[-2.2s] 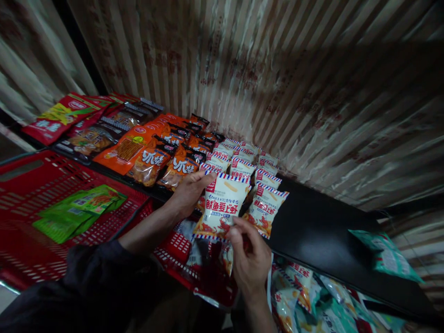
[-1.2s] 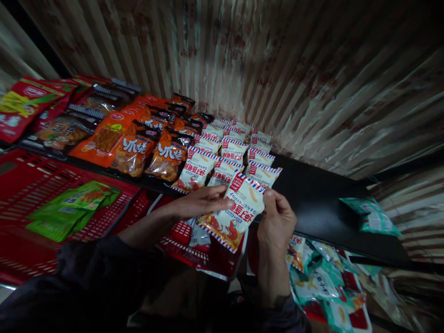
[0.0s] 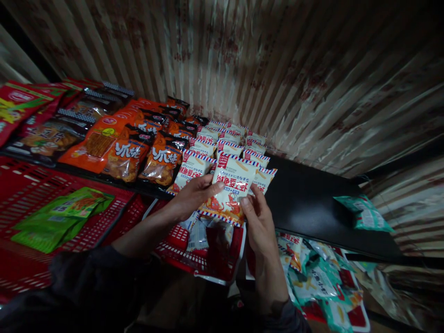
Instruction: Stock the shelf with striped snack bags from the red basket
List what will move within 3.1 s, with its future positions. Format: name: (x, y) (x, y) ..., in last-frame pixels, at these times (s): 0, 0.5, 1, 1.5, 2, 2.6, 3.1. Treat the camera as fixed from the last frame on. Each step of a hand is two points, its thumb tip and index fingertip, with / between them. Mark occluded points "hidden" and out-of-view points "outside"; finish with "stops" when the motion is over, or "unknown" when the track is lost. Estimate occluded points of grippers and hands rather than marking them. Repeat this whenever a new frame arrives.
white snack bag with striped edges: (230, 189) (234, 187) (232, 176) (231, 179) (239, 181) (281, 181) (301, 160)
left hand: (229, 187)/(231, 184) (234, 194)/(237, 186) (231, 188)/(233, 179) (230, 187)/(231, 178) (237, 193)/(240, 181) (273, 193)/(264, 170) (300, 184)/(294, 164)
right hand: (243, 200)/(248, 183) (244, 198)/(250, 184) (240, 200)/(249, 182) (234, 204)/(249, 180) (248, 197)/(253, 181) (300, 196)/(292, 184) (311, 169)/(306, 166)

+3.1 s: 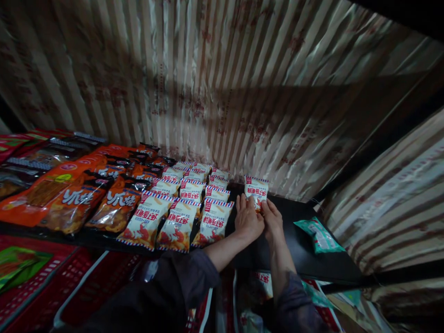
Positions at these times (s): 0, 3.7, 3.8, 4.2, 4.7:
white snack bag with striped edges: (256, 193) (238, 188) stops
left hand: (256, 216)/(250, 197) (212, 191)/(217, 190) (212, 192)/(216, 190) (217, 196)/(219, 193) (217, 205)/(219, 196)
right hand: (262, 200)/(261, 198) (232, 182)/(226, 181) (231, 181)/(225, 181) (238, 191)/(230, 191) (235, 197)/(228, 195)

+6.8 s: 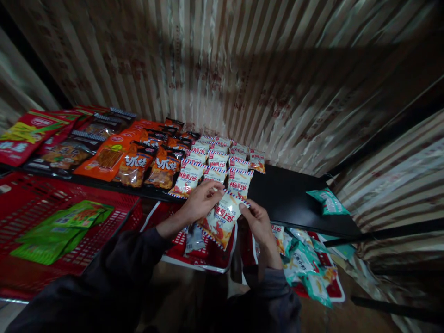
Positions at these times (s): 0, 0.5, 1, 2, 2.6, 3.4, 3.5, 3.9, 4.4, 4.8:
white snack bag with striped edges: (222, 217) (228, 196) (219, 178) (209, 179) (198, 189) (206, 190) (206, 190) (204, 187) (215, 179) (211, 180)
left hand: (222, 192)/(223, 190) (226, 176)/(220, 181) (204, 161)/(202, 167) (189, 159)/(186, 164) (194, 162)/(191, 163) (199, 165)/(194, 166) (199, 165)/(194, 165) (199, 160)/(193, 161) (200, 159)/(199, 160) (198, 157)/(201, 165)
right hand: (240, 205)/(235, 204) (245, 190)/(241, 185) (227, 194)/(232, 194) (214, 199)/(216, 201) (207, 209)/(208, 210) (232, 194)/(234, 195) (232, 195)/(234, 196) (233, 196)/(234, 196) (227, 208)/(222, 207) (212, 209)/(204, 208)

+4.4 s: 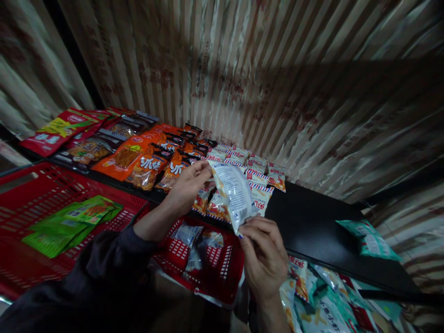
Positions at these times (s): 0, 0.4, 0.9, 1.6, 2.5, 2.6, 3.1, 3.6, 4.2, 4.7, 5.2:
white snack bag with striped edges: (234, 194) (228, 194) (224, 206) (242, 225) (247, 213) (248, 211) (255, 212) (254, 203) (252, 194) (258, 194) (269, 194)
left hand: (218, 169)/(216, 169) (216, 166)/(218, 176) (223, 177)/(220, 188) (245, 206)/(244, 211) (246, 210)/(246, 210) (245, 209)/(245, 208) (250, 221)/(251, 216) (247, 218)/(251, 207) (241, 205)/(246, 200) (251, 204)/(251, 201) (262, 223)/(262, 199)
right hand: (245, 233)/(239, 231) (224, 229)/(215, 227) (254, 215)/(254, 204) (271, 210)/(266, 211) (268, 210)/(263, 201) (262, 212)/(261, 200) (268, 209)/(267, 201) (267, 210)/(272, 198) (253, 219)/(269, 194) (258, 219)/(271, 196) (271, 217)/(277, 197)

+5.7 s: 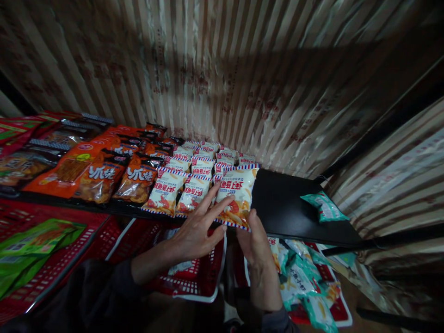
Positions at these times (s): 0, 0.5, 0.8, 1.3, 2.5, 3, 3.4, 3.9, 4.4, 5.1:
white snack bag with striped edges: (235, 194) (231, 197) (230, 197) (226, 197) (252, 169) (248, 168) (249, 167) (245, 166) (247, 169) (245, 180)
left hand: (221, 225)/(234, 197) (214, 217)/(226, 203) (212, 213)/(222, 203) (216, 211)/(215, 196) (262, 182)/(252, 170) (258, 181)/(252, 171) (260, 184)/(250, 171) (257, 184)/(247, 170) (267, 193)/(261, 175) (150, 176)/(148, 162)
right hand: (251, 209)/(232, 198) (232, 211)/(230, 194) (230, 212)/(230, 195) (235, 209)/(235, 193) (258, 178)/(257, 174) (254, 180)/(252, 174) unknown

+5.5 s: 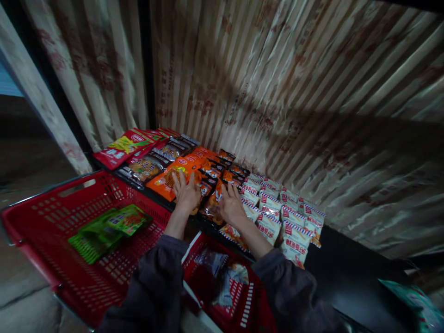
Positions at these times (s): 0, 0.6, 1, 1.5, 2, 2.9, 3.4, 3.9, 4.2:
left hand: (198, 186)/(193, 173) (201, 189)/(194, 178) (203, 188)/(204, 176) (206, 189)/(206, 179) stops
right hand: (220, 200)/(222, 185) (214, 196)/(218, 182) (211, 169)/(212, 162) (213, 162)/(213, 160) (210, 160)/(209, 163) (222, 166)/(221, 166) (229, 160)/(227, 162) unknown

